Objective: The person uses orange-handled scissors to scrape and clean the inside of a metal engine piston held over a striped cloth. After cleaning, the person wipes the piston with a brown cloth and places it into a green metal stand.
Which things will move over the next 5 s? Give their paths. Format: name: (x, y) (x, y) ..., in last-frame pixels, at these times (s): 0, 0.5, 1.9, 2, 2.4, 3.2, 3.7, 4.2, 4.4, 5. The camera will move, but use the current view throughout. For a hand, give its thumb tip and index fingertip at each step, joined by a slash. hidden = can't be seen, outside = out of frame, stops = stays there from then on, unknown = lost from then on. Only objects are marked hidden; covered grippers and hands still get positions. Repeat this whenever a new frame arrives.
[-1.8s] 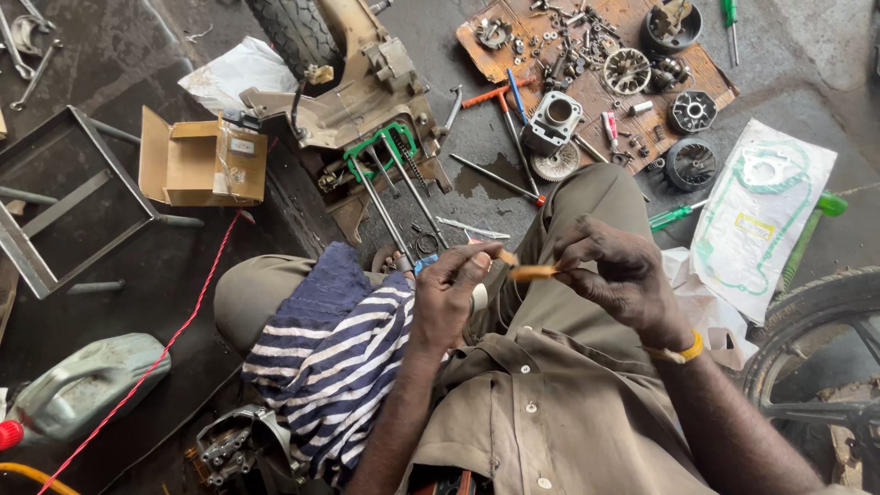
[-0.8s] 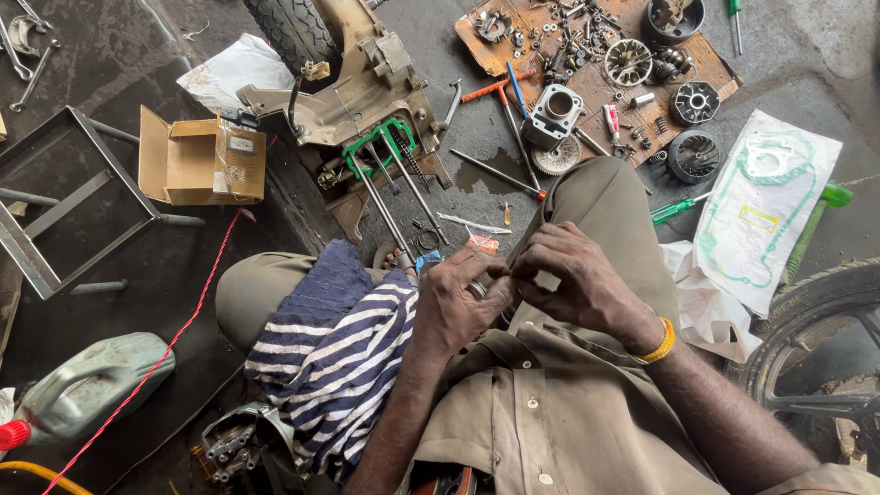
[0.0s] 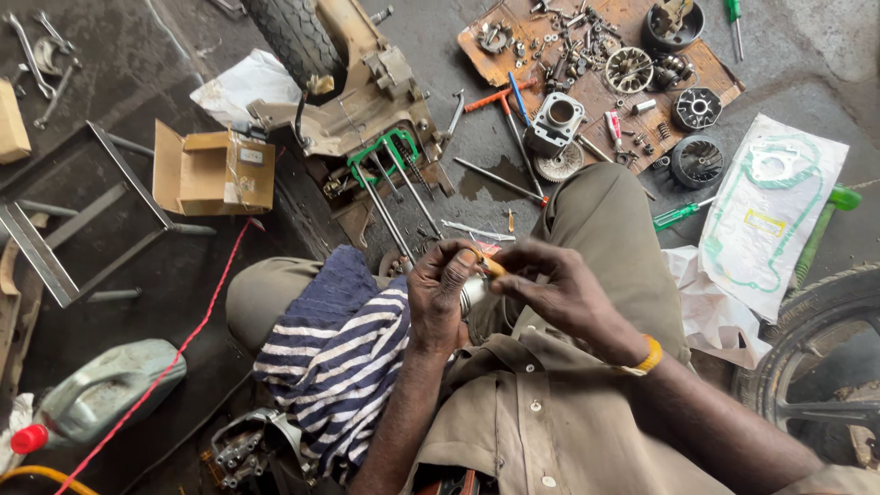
silver metal piston: (472, 292) hidden (447, 287) (447, 283) (436, 277) (435, 281) (459, 281) (461, 298) (469, 296) (490, 288)
steel piston pin: (491, 265) (492, 262) (494, 260) (483, 281) (464, 288) (456, 283) (478, 278) (485, 295) (498, 291) (521, 278)
left hand: (467, 257)/(472, 249) (488, 259)/(491, 253) (415, 243)/(453, 239) (406, 242)/(447, 239) (392, 249)/(429, 242) (415, 260)/(428, 240) (437, 268)/(463, 246) (460, 316)/(471, 263) (487, 333)/(459, 248) (501, 319)/(475, 257)
right hand: (503, 288)/(497, 263) (499, 273)/(490, 268) (509, 271)/(505, 254) (500, 294)/(502, 278) (476, 308)/(480, 294) (468, 301)/(467, 284) (498, 294)/(489, 278) (497, 302)/(488, 288) (511, 293)/(502, 283) (527, 281)/(518, 270)

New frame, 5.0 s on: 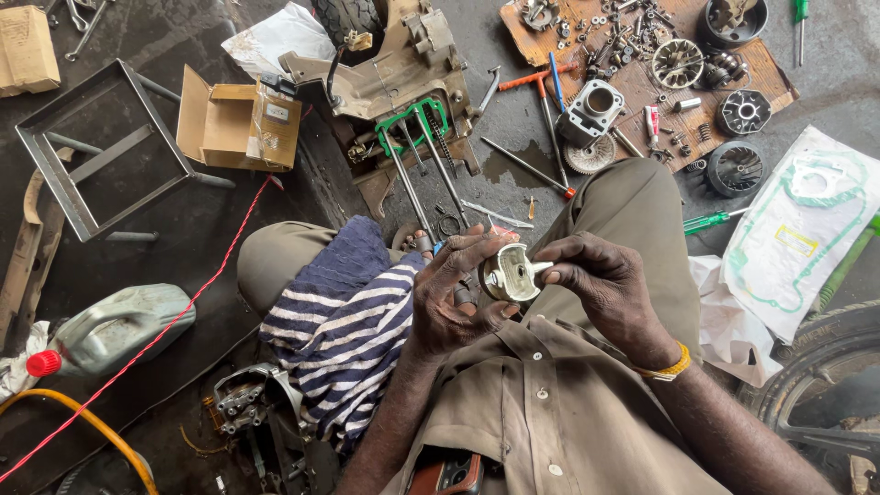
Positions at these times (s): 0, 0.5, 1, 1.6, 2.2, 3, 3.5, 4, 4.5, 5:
silver metal piston: (510, 274) (489, 259) (464, 234) (445, 202) (430, 180) (432, 190) (441, 207) (436, 203) (426, 190) (418, 168)
steel piston pin: (542, 268) (519, 255) (480, 228) (463, 192) (449, 170) (451, 180) (459, 198) (454, 190) (447, 184) (438, 162)
left hand: (519, 307)/(499, 241) (486, 281)/(473, 236) (404, 237)/(405, 225) (422, 206)/(420, 179) (407, 196)/(417, 171) (432, 208)/(415, 180) (430, 218)/(416, 197) (433, 215)/(417, 197) (430, 203)/(408, 183) (425, 186)/(408, 169)
right hand: (548, 271)/(540, 259) (529, 265)/(522, 249) (486, 225)/(485, 227) (468, 187)/(465, 192) (452, 166)/(450, 172) (453, 179)/(453, 181) (464, 197)/(464, 195) (458, 190)/(457, 186) (455, 185)/(452, 180) (446, 165)/(446, 161)

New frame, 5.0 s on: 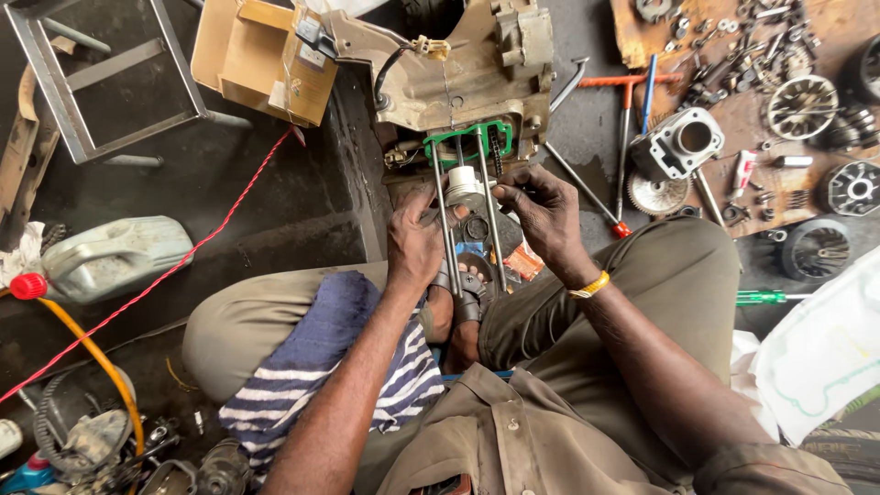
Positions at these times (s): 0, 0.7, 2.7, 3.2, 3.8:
silver metal piston: (463, 186) (463, 175) (426, 203) (412, 205) (419, 210)
orange-handled scissors: hidden hidden (718, 337) (636, 318) (719, 353)
left hand: (466, 211)/(451, 181) (467, 194)/(454, 166) (423, 211)/(416, 194) (417, 215)/(397, 196) (430, 232)/(406, 200)
right hand: (498, 190)/(499, 186) (494, 184)/(496, 175) (765, 232)/(793, 195) (646, 314)/(664, 313) (745, 313)/(746, 311)

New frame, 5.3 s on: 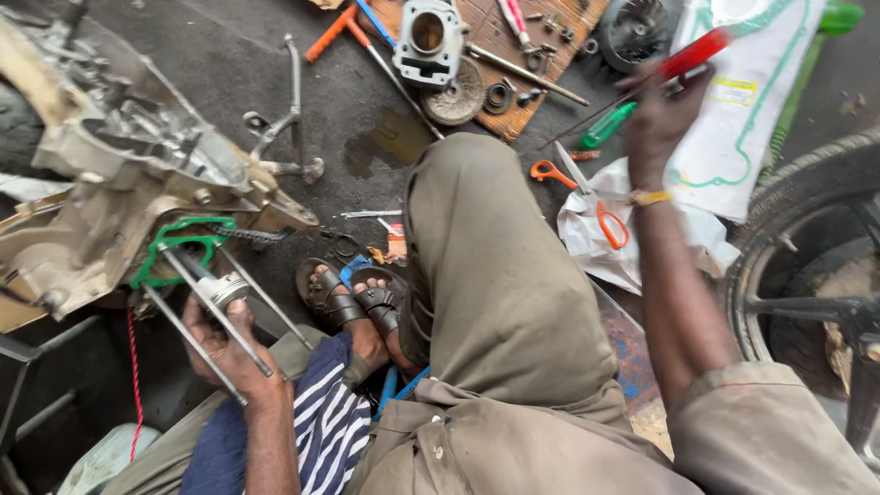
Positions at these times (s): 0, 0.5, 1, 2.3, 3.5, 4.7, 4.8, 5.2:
silver metal piston: (221, 292) (235, 296) (239, 306) (245, 298) (238, 261) (250, 256) (255, 257) (292, 275)
long red-handled screwdriver: (646, 85) (403, 113) hidden (400, 111) (367, 179) stops
scooter engine crankcase with wheel: (110, 179) (110, 179) (110, 179) (110, 179) (110, 179) (110, 179) (110, 179) (155, 181)
left hand: (246, 300)/(207, 291) (259, 302)/(216, 293) (255, 317)/(219, 310) (256, 312)/(221, 303) (249, 271)/(223, 260) (266, 299)/(285, 285) (268, 297)/(293, 286) (297, 302)/(320, 293)
right hand: (662, 58)/(692, 47) outside unknown

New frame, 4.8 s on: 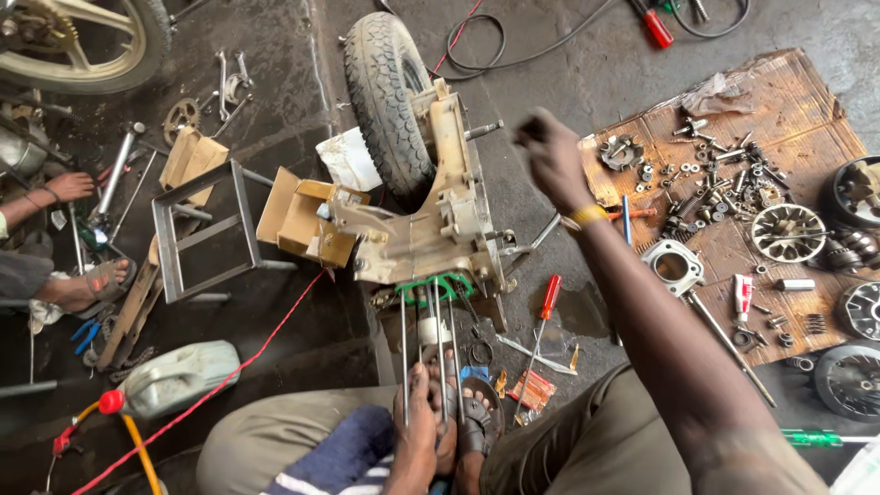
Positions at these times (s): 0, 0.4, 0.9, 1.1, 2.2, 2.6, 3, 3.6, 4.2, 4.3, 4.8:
silver metal piston: (435, 330) (439, 358) (416, 348) (399, 287) (379, 256) stops
scooter engine crankcase with wheel: (430, 231) (427, 240) (455, 245) (463, 205) (437, 198) stops
left hand: (421, 365)/(440, 370) (429, 381)/(446, 389) (403, 368)/(395, 370) (381, 294)/(373, 288) (405, 281)/(354, 265) (404, 257)/(350, 227) (397, 251)/(359, 226) (395, 258)/(355, 233) stops
right hand: (519, 124)/(515, 124) (469, 114)/(474, 107) (553, 135)/(558, 130) (581, 120)/(585, 118) (422, 284)/(414, 267) (399, 266)/(397, 255) (395, 270)/(396, 259) (397, 268)/(403, 255) (397, 266)/(404, 258) (399, 270)/(403, 258) (409, 271)/(407, 254)

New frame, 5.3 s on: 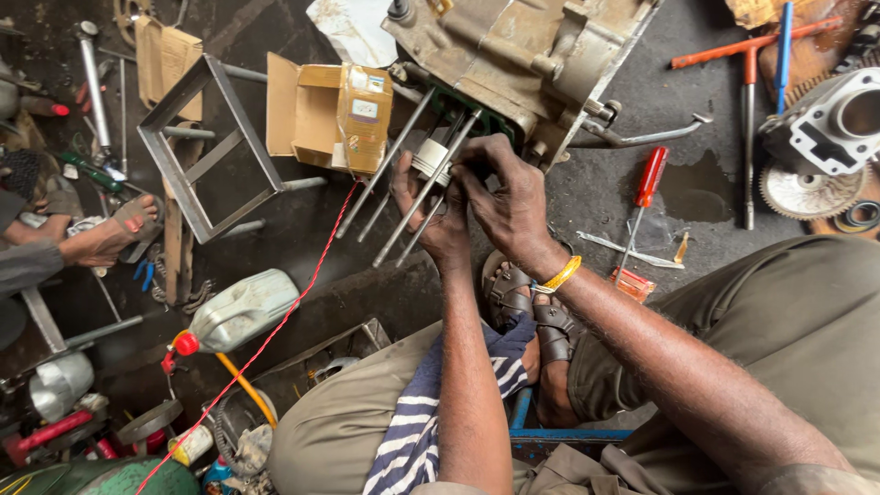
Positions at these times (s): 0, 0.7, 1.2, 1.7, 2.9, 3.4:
left hand: (455, 155)/(391, 131) (458, 201)/(382, 174) (452, 175)/(407, 123) (445, 175)/(394, 136) (462, 169)/(410, 133) (468, 169)/(415, 139)
right hand: (459, 170)/(466, 154) (467, 168)/(468, 154) (461, 171)/(456, 158) (448, 164)/(458, 148) (495, 42)/(446, 29) (656, 229)/(632, 231)

